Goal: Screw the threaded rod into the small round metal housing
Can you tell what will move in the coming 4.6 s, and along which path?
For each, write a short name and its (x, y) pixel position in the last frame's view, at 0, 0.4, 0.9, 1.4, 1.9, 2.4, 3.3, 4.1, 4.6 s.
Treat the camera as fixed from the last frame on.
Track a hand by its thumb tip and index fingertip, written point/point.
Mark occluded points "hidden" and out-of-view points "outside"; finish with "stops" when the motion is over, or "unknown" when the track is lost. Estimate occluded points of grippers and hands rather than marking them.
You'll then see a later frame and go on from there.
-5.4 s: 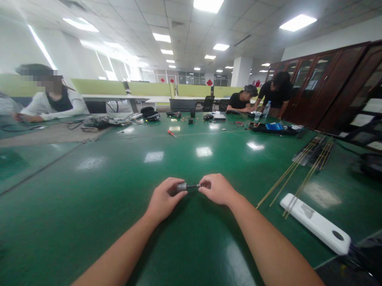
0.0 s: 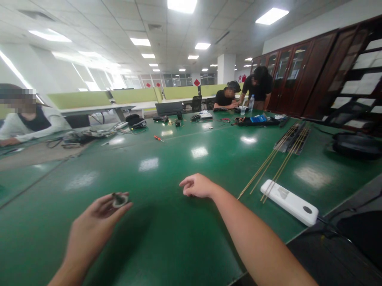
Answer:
right hand: (186, 194)/(179, 187) (186, 195)/(182, 180) (182, 195)/(179, 188) (181, 194)/(179, 191) (180, 194)/(179, 192) (180, 194)/(180, 192) stops

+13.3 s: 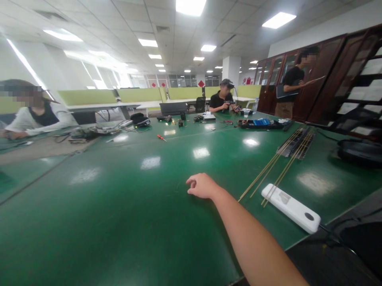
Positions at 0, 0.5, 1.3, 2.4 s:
right hand: (190, 192)/(185, 185) (190, 192)/(186, 185) (184, 194)/(181, 185) (182, 192)/(181, 190)

